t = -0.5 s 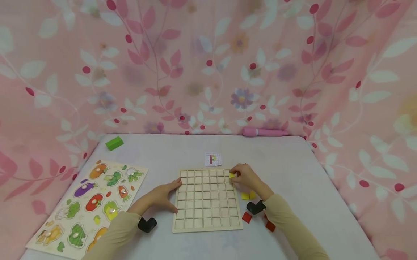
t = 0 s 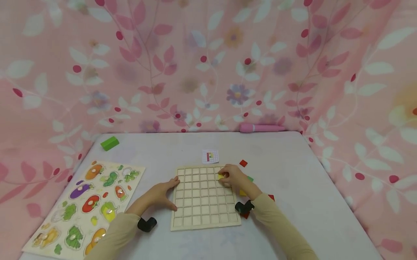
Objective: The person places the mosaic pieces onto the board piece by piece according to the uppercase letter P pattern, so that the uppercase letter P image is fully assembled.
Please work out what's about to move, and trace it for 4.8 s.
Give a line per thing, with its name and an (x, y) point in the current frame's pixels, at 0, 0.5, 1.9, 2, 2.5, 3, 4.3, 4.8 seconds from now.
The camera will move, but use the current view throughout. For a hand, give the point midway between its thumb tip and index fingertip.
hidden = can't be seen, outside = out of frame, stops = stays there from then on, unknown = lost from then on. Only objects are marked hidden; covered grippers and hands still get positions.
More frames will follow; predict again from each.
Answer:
yellow square mosaic tile: (221, 176) (212, 176) stops
orange square mosaic tile: (242, 176) (242, 176) (242, 176) (242, 176) (242, 176) (242, 177) (235, 170) (223, 168)
right hand: (217, 179) (209, 178) (222, 170) (228, 170) (241, 175) (242, 179) (233, 172) (222, 170)

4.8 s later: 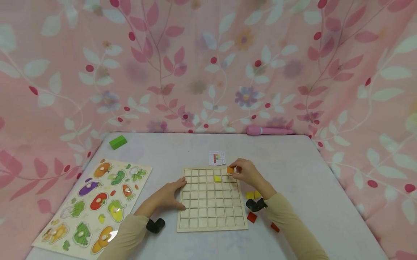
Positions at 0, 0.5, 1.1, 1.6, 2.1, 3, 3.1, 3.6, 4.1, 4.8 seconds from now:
orange square mosaic tile: (231, 170) (220, 173) (213, 175) (209, 179) stops
right hand: (229, 172) (218, 176) (210, 176) (206, 179) (207, 180) (207, 182) (208, 180) (223, 164) (239, 155) (246, 161)

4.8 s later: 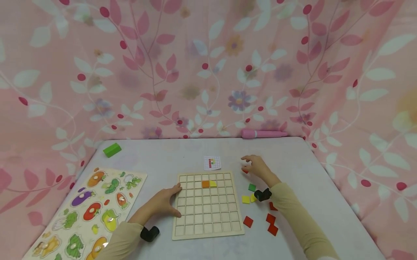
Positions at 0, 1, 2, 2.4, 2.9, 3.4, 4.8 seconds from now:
red square mosaic tile: (246, 170) (246, 169) (247, 170) (241, 168) (234, 165) (225, 167) (204, 177)
right hand: (241, 164) (244, 169) (246, 173) (238, 170) (231, 167) (223, 168) (201, 179)

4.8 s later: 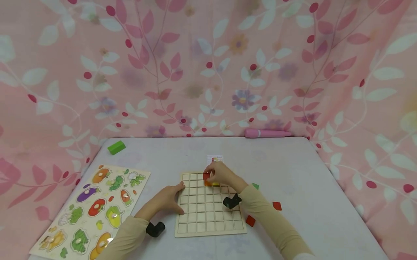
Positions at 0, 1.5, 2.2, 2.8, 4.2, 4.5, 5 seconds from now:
red square mosaic tile: (207, 176) (201, 182) stops
right hand: (203, 178) (197, 184) (201, 174) (225, 168) (272, 203) (273, 205) (274, 207)

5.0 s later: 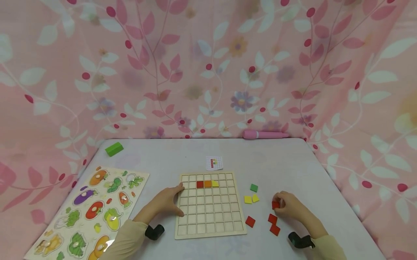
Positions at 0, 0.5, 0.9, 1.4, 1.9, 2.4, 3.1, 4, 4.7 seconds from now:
red square mosaic tile: (276, 204) (273, 200) (267, 193) (252, 182) (239, 176) (224, 177) (206, 186) (200, 192) (200, 192)
right hand: (273, 208) (270, 203) (263, 196) (248, 186) (236, 179) (220, 180) (202, 189) (196, 194) (195, 194)

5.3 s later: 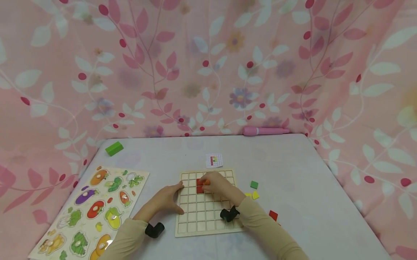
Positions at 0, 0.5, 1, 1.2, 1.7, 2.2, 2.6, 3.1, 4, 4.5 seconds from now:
red square mosaic tile: (250, 219) (250, 219) (250, 219) (250, 219) (250, 219) (250, 219) (247, 215) (243, 204) (222, 191) (211, 192)
right hand: (199, 186) (221, 178) (239, 185) (242, 193) (250, 213) (248, 220) (245, 217) (239, 207) (217, 194) (206, 196)

